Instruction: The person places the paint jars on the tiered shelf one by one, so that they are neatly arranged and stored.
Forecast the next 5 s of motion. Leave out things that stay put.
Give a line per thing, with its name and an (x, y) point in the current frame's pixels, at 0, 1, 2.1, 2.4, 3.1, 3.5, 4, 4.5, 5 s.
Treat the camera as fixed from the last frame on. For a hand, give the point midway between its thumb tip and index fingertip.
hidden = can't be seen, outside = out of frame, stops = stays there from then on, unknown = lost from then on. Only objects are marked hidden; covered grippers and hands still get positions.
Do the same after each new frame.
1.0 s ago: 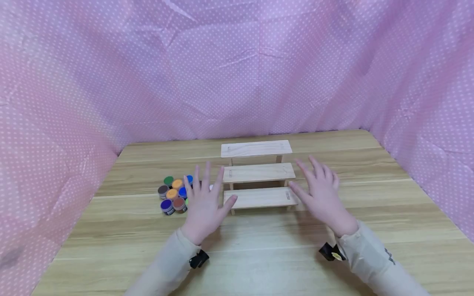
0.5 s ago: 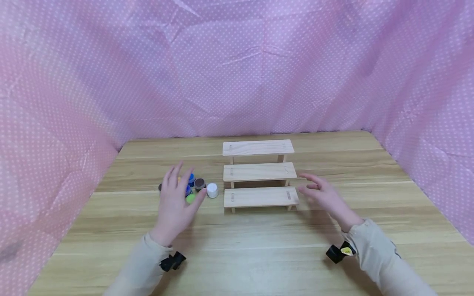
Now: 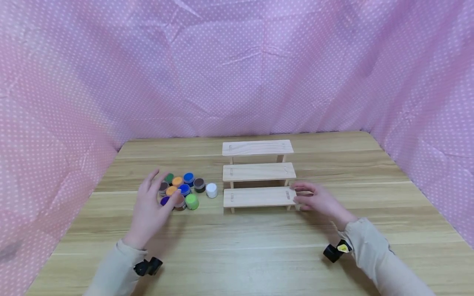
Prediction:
dark purple paint jar: (167, 203) (167, 203) (167, 203) (167, 203) (168, 201) (168, 202) (167, 202) (163, 198) (163, 187)
left hand: (171, 184) (163, 194) (166, 203) (166, 203) (165, 202) (165, 202) (165, 203) (160, 198) (160, 185)

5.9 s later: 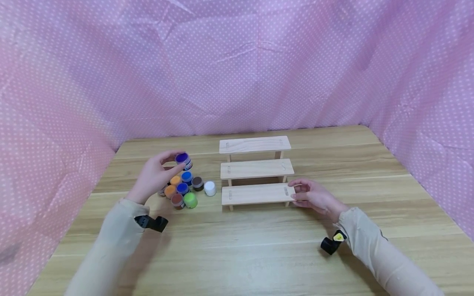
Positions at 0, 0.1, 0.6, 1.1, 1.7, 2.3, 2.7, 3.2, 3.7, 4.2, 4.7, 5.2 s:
dark purple paint jar: (184, 161) (187, 159) (211, 147) (235, 143) (259, 142) (270, 139) stops
left hand: (182, 159) (186, 156) (211, 145) (236, 141) (260, 140) (272, 136) (275, 136) (275, 136) (273, 132) (260, 136) (249, 144) (231, 153)

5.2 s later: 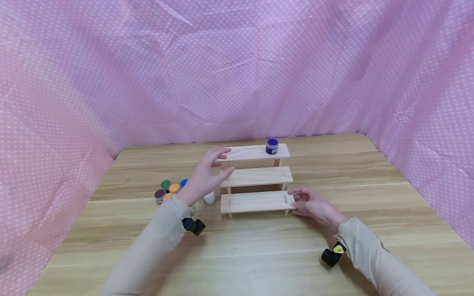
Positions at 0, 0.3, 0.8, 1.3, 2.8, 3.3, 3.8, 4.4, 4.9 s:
left hand: (230, 160) (218, 161) (195, 169) (174, 178) (174, 209) (175, 209) (175, 210) (175, 214) (174, 216)

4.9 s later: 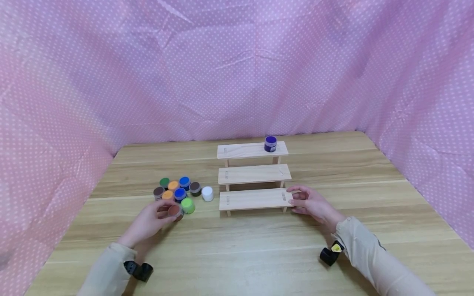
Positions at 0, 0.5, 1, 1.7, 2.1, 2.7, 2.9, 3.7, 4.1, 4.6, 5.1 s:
reddish-brown paint jar: (176, 212) (175, 213) (172, 213) (168, 203) (168, 200) (171, 194) (173, 191) (184, 178) (196, 168) (212, 159) (228, 153)
left hand: (173, 213) (172, 215) (170, 212) (165, 203) (165, 198) (168, 192) (170, 189) (183, 176) (195, 166) (211, 156) (228, 150)

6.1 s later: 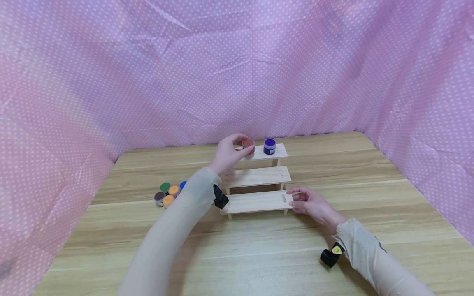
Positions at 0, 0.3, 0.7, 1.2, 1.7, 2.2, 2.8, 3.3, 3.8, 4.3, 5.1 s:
left hand: (249, 144) (252, 143) (255, 144) (256, 145) (257, 145) (252, 142) (239, 144) (229, 146) (217, 151) (202, 161) (190, 183)

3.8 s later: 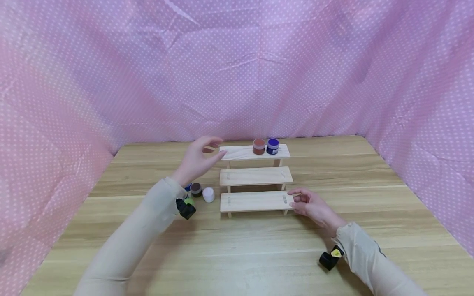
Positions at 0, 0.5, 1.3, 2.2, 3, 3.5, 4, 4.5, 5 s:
left hand: (221, 148) (206, 158) (193, 179) (188, 191) (187, 197) (188, 201) (188, 203) (188, 207) (188, 209)

